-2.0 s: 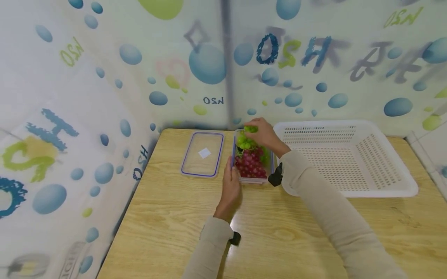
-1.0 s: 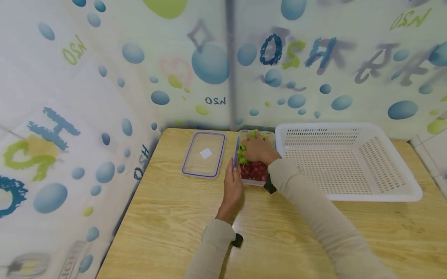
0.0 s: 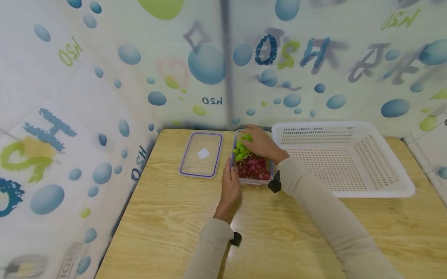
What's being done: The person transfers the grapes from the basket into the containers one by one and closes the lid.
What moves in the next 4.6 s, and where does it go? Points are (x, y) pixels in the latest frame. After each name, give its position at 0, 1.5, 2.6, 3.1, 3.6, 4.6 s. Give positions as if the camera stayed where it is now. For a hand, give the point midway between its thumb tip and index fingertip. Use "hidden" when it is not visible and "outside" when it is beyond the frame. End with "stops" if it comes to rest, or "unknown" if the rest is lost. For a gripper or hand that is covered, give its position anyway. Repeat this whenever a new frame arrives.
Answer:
left hand: (227, 162) (225, 163) (177, 152) (178, 158) (177, 161) (179, 152)
right hand: (239, 136) (248, 131) (209, 154) (209, 157) (210, 156) (217, 143)

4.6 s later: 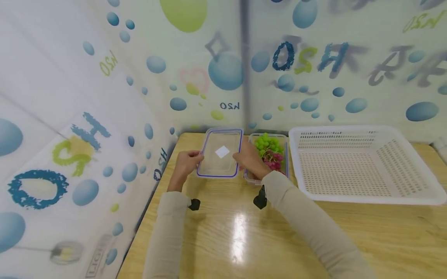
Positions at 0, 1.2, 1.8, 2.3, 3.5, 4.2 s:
clear blue-rimmed lid: (221, 153) (251, 147) (263, 145) (269, 141) (270, 127) (268, 132)
left hand: (198, 154) (227, 149) (239, 148) (243, 144) (241, 138) (240, 138)
right hand: (235, 146) (267, 142) (281, 139) (288, 136) (290, 132) (288, 136)

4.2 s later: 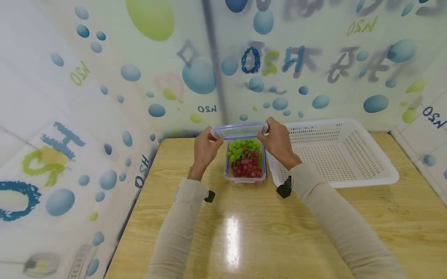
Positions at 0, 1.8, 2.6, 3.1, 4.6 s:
clear blue-rimmed lid: (240, 131) (240, 149) (245, 151) stops
left hand: (215, 139) (221, 147) (225, 146) (226, 145) (222, 146)
right hand: (259, 133) (251, 137) (258, 143) (257, 142) (261, 147)

